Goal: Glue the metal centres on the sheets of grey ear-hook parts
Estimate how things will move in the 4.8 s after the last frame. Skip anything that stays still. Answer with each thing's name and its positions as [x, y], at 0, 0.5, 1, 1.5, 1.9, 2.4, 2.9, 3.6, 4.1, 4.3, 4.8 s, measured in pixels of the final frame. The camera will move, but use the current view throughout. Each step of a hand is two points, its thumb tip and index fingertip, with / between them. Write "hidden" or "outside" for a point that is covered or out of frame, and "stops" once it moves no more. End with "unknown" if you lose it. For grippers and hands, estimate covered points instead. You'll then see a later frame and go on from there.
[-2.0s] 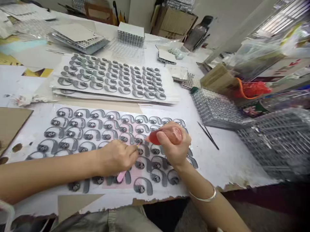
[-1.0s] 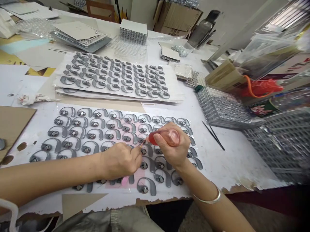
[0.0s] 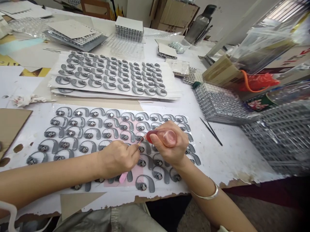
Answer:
red glue squeeze bottle: [161, 137] [166, 139] [163, 139] [164, 140] [164, 143] [164, 143] [163, 143] [161, 145] [163, 143] [188, 126] [267, 140]
pink tweezers: [125, 173] [125, 171] [125, 171] [124, 169] [124, 165] [125, 158] [124, 153] [123, 144] [123, 144] [122, 145] [121, 149]
left hand: [133, 150]/[135, 153] [134, 149]/[136, 151] [136, 149]/[136, 151] [134, 150]/[134, 152] [131, 148]/[133, 151] [132, 148]/[135, 149] [133, 147]/[136, 148] [133, 143]/[136, 145] [133, 144]/[137, 146] [133, 145]/[136, 146] [134, 149]/[137, 148]
right hand: [152, 134]/[158, 133] [157, 135]/[164, 134] [153, 135]/[160, 133] [153, 137]/[160, 137] [152, 140]/[160, 138] [153, 139]/[160, 139] [152, 140]/[159, 140] [151, 142]/[156, 140] [153, 139]/[159, 139] [194, 115]/[193, 123] [307, 128]/[270, 134]

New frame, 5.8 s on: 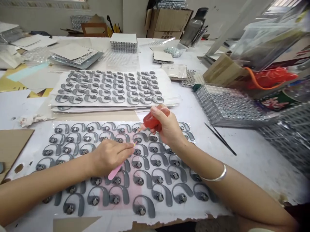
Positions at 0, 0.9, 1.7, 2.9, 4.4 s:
red glue squeeze bottle: [155, 118] [153, 133] [152, 135] [154, 135] [157, 138]
pink tweezers: [118, 169] [126, 182] [126, 182] [126, 181] [124, 173]
left hand: [129, 152]/[135, 151] [134, 157]/[135, 156] [134, 156]/[135, 156] [133, 154]/[134, 155] [131, 152]/[132, 155]
right hand: [151, 106]/[153, 115] [144, 132]/[150, 129] [143, 134]/[147, 130] [145, 134]/[150, 131] [146, 136]/[151, 135]

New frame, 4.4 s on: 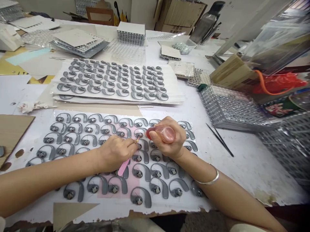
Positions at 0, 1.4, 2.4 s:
pink tweezers: [125, 165] [122, 148] [120, 143]
left hand: [133, 146]/[133, 148] [132, 142]/[136, 143] [133, 142]/[135, 142]

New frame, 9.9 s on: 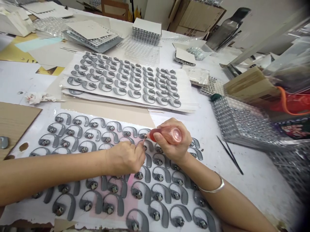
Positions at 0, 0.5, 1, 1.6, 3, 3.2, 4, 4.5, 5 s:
red glue squeeze bottle: [166, 135] [167, 134] [167, 135] [172, 134] [173, 137] [172, 137] [171, 139] [171, 142] [170, 143]
pink tweezers: [129, 177] [128, 175] [128, 175] [130, 173] [130, 171] [129, 171] [129, 170] [129, 161] [128, 154]
right hand: [154, 133]/[163, 128] [155, 132]/[164, 128] [155, 132]/[164, 128] [162, 131]/[170, 127] [162, 133]/[171, 129] [161, 132]/[169, 129] [158, 135]/[167, 131] [158, 137]/[166, 134] [158, 139]/[165, 136]

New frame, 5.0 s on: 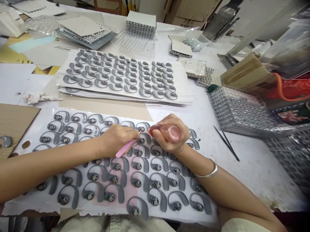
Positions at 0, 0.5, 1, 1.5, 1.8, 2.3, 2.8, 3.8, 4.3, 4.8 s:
red glue squeeze bottle: [165, 132] [165, 130] [166, 131] [164, 131] [163, 131] [163, 131] [207, 96] [193, 127] [186, 129] [186, 131]
pink tweezers: [126, 146] [124, 140] [124, 136] [124, 136] [123, 133] [123, 132] [123, 136] [146, 160] [146, 163] [146, 163]
right hand: [153, 130]/[160, 126] [154, 128]/[161, 125] [155, 128]/[161, 125] [153, 129]/[159, 125] [152, 130]/[158, 125] [151, 130]/[158, 125] [222, 79]/[216, 90] [187, 122]/[190, 119] [177, 127]/[183, 123] [175, 129]/[183, 124]

